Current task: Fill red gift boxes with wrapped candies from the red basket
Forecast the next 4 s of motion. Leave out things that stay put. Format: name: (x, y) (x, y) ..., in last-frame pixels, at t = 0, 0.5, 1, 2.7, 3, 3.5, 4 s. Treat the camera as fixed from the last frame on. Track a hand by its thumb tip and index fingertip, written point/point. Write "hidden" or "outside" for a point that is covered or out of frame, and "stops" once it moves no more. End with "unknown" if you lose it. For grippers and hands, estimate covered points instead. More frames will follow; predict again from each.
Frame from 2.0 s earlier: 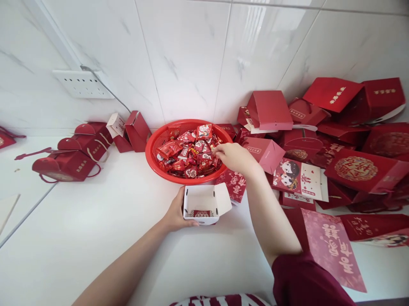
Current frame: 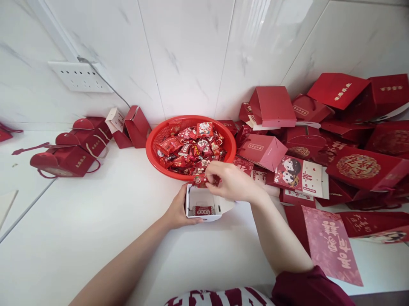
dark red candy packet with gold print: (201, 179) (200, 202) (202, 199) stops
red candy with white cartoon print: hidden hidden hidden (213, 188) (196, 196) (194, 206) (195, 212)
left hand: (204, 221)/(197, 185) (204, 222)/(197, 186) (204, 221)/(197, 186) (204, 224)/(195, 184) (205, 219)/(197, 184) (205, 220)/(196, 184) (176, 207)/(180, 196)
right hand: (211, 183)/(213, 184) (208, 202)/(205, 208) (219, 173)/(204, 178) (211, 183)/(219, 189) (210, 188)/(203, 191) (201, 200)/(194, 204) (238, 201)/(228, 186)

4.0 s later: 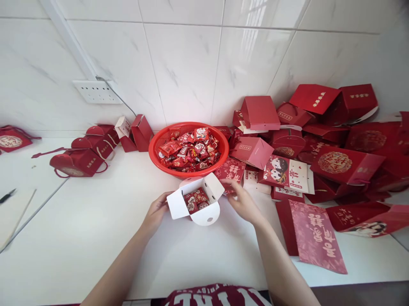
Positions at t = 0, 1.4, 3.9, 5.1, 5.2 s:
red gift box with beige cord handles: (196, 201) (133, 210) hidden (82, 178) (82, 178)
red gift box with round gold emblem: (342, 165) (342, 165) (342, 165) (373, 151) (328, 171)
left hand: (174, 200)/(178, 192) (143, 204)/(140, 190) (200, 205)/(207, 192) (203, 203)/(208, 193) (203, 200)/(207, 190)
right hand: (229, 195)/(220, 181) (206, 211)/(203, 205) unknown

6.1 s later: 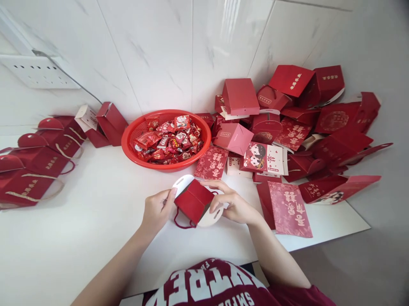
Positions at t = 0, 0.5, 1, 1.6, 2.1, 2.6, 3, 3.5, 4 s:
red gift box with round gold emblem: (196, 202) (195, 206) (195, 205) (195, 205) (195, 204) (196, 204) (195, 206) (193, 203) (183, 196)
left hand: (176, 192)/(178, 201) (177, 196)/(183, 186) (193, 211)/(192, 186) (195, 220)/(196, 192) (175, 206)/(173, 208) (174, 207)/(190, 191) (198, 232)/(188, 182) (193, 227)/(178, 179) (183, 210)/(169, 173)
right hand: (213, 209)/(209, 213) (218, 231)/(199, 217) (204, 218)/(201, 216) (204, 197)/(216, 201) (211, 196)/(221, 202) (209, 195)/(220, 202) (205, 194)/(213, 200) (200, 233)/(203, 178) (184, 215)/(191, 172)

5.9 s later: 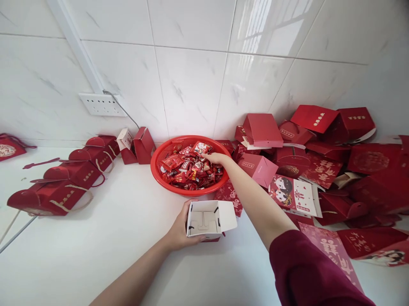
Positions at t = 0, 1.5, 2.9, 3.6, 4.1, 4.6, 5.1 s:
red and gold candy packet: hidden (222, 164) (203, 228) stops
red and white patterned candy packet: hidden hidden hidden (192, 179) (211, 176) (207, 185) (198, 216)
right hand: (201, 154)/(206, 158) (221, 161)/(219, 169) (205, 183)/(197, 190) (199, 178)/(195, 180) (211, 174)/(207, 171) (207, 188)/(204, 186) (207, 211)/(201, 213)

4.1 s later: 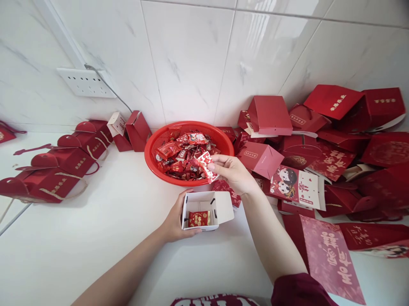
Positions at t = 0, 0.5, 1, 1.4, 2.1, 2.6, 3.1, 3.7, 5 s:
red gift box with round gold emblem: (200, 212) (200, 211) (200, 211) (201, 211) (202, 212) (201, 212) (201, 212) (202, 211) (202, 220)
red and white patterned candy packet: (207, 167) (203, 177) (194, 207) (192, 205) (196, 209) stops
small red wrapped candy: hidden hidden hidden hidden hidden hidden (211, 154) (215, 172) (209, 216)
left hand: (201, 231)/(193, 191) (202, 231)/(194, 191) (201, 232)/(194, 190) (202, 233)/(195, 191) (202, 233)/(195, 191) (202, 234)/(194, 192) (202, 234)/(194, 192) (202, 233)/(195, 192) (181, 216)/(189, 198)
right hand: (207, 166)/(203, 162) (202, 181)/(199, 178) (202, 203)/(197, 204) (199, 216)/(196, 218) (208, 165)/(205, 172) (201, 158)/(204, 156) (206, 160)/(201, 145) (209, 181)/(202, 167) (238, 215)/(230, 195)

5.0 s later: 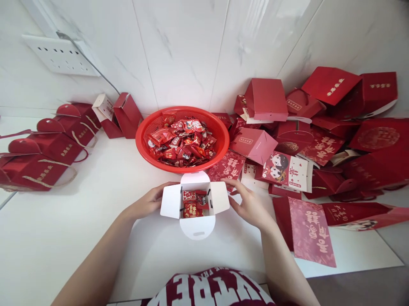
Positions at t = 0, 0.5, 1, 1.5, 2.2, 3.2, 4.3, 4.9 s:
red gift box with round gold emblem: (196, 204) (197, 202) (194, 200) (195, 212) (158, 211) (55, 218) outside outside
left hand: (174, 200)/(183, 184) (183, 200)/(191, 184) (184, 200)/(188, 182) (179, 208)/(190, 190) (165, 210)/(171, 195) (70, 223)/(59, 215) outside (141, 188)/(146, 179)
right hand: (230, 198)/(223, 180) (207, 233)/(200, 197) (205, 202)/(209, 179) (203, 207)/(201, 183) (180, 277)/(166, 245) (192, 247)/(184, 243) (193, 242)/(186, 240) (218, 227)/(209, 219)

